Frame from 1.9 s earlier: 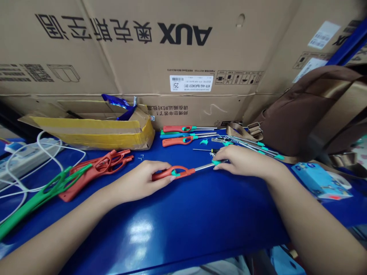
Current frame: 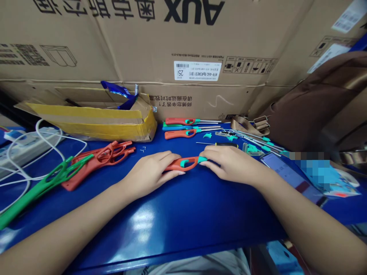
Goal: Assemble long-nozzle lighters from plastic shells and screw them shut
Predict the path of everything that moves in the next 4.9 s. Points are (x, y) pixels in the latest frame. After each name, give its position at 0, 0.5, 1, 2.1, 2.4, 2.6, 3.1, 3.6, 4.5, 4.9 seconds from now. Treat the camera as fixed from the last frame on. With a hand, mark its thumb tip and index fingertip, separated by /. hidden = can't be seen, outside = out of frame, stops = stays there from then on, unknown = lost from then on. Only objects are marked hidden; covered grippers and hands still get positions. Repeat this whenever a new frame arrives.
orange long-nozzle lighter: (185, 164) (185, 165) (181, 124) (186, 123) (187, 123) (189, 122) (188, 122) (182, 121) (188, 122) (185, 121)
teal plastic nozzle collar: (202, 160) (200, 160) (194, 119) hidden hidden hidden hidden hidden hidden hidden
blue long-nozzle lighter: (181, 128) (181, 128) hidden hidden hidden hidden hidden (187, 126) stops
orange long-nozzle lighter: (181, 134) (181, 134) (181, 134) (181, 134) (181, 134) (181, 134) (181, 134) (191, 133) stops
left hand: (184, 174)/(182, 163) (185, 174)/(182, 163) (180, 130)/(179, 125) (186, 135)/(187, 123) (184, 136)/(188, 124) (183, 137)/(189, 123) (183, 137)/(191, 125) (185, 135)/(183, 135) (185, 137)/(183, 126) (186, 140)/(186, 128)
right hand: (201, 163)/(202, 164) (201, 162)/(202, 164) (203, 151)/(195, 138) (200, 162)/(194, 153) stops

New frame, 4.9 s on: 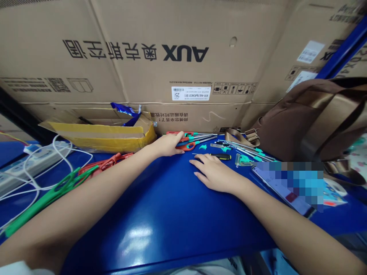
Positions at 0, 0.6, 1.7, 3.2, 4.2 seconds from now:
orange long-nozzle lighter: (182, 134) (186, 134) (188, 134) (185, 142) (185, 142)
blue long-nozzle lighter: (186, 139) hidden hidden (177, 141) (177, 141)
orange long-nozzle lighter: (187, 147) (186, 141) (188, 141) (176, 146) (176, 146)
left hand: (183, 151)/(183, 141) (186, 144)/(186, 135) (190, 144)/(189, 134) unknown
right hand: (195, 173)/(190, 162) (196, 173)/(190, 161) (195, 173)/(190, 161) (195, 173)/(189, 162) (192, 164)/(180, 175)

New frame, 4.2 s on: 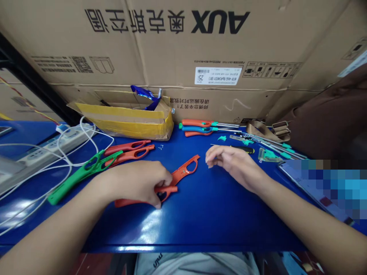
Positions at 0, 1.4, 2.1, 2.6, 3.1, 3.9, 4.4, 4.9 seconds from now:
orange long-nozzle lighter: (200, 123) (200, 123) (200, 123) (200, 123) (208, 130) (211, 133) (210, 127) (211, 126)
blue long-nozzle lighter: (199, 129) (199, 129) (207, 141) (206, 139) (207, 138) (207, 136) stops
orange lighter shell half: (148, 196) (204, 205) stops
orange lighter shell half: (182, 172) (179, 168) (198, 176) stops
left hand: (161, 205)/(160, 195) (187, 178)/(176, 175) (204, 154)/(205, 148) (195, 141)/(194, 140) (198, 140)/(200, 127) (203, 143)/(207, 132) (201, 136)/(203, 130) (203, 136)/(202, 130)
right hand: (220, 154)/(203, 163) (212, 164)/(205, 158) (226, 149)/(223, 148) (225, 149)/(223, 148) (223, 148)/(219, 145) (209, 158)/(207, 144) (211, 153)/(209, 140) (270, 143)/(268, 138)

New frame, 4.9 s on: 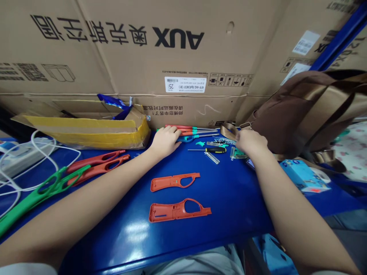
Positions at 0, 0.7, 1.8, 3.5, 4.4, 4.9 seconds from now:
blue long-nozzle lighter: (186, 139) (182, 138) (170, 141) stops
left hand: (180, 141)/(179, 135) (176, 141)/(171, 141) (197, 140)/(197, 139) unknown

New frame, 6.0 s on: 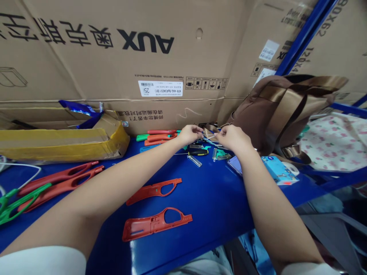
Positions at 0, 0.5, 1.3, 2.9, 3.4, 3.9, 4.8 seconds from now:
igniter with white wires: (209, 137) (210, 136) (209, 137) (212, 135) (210, 134) (211, 133) (154, 174)
right hand: (215, 136)/(218, 138) (216, 133)/(220, 136) (214, 137)/(217, 141) (217, 137)/(215, 137) (213, 138)/(212, 139) (211, 136)/(211, 138) (168, 179)/(168, 181)

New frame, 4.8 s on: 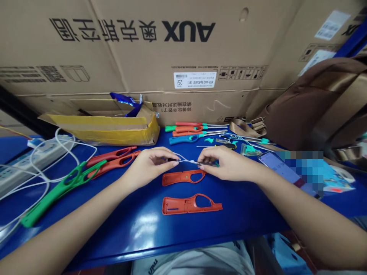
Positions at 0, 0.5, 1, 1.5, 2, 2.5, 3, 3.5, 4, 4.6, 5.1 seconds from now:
orange lighter shell half: (190, 205) (190, 205) (190, 205) (190, 205) (190, 200) (180, 177) (182, 177) stops
orange lighter shell half: (183, 177) (183, 177) (183, 177) (184, 170) (183, 163) stops
igniter with white wires: (188, 160) (187, 166) (188, 169) (193, 153) (192, 154) (191, 159) (188, 172) stops
left hand: (180, 164)/(182, 161) (177, 169)/(181, 161) (180, 179)/(176, 179) (180, 176)/(182, 173) (188, 209)/(187, 197) (179, 184)/(179, 174) (189, 171)/(186, 173) (189, 173)/(186, 173) (189, 174)/(185, 171) (187, 176)/(184, 172) (184, 179)/(186, 173)
right hand: (201, 167)/(200, 168) (202, 169)/(204, 169) (199, 165)/(202, 165) (205, 155)/(205, 157) (202, 157)/(204, 159) (200, 165)/(203, 166) (197, 175)/(198, 178) (195, 181)/(194, 179) (195, 180)/(194, 183) (200, 177)/(200, 178) (202, 171)/(200, 174)

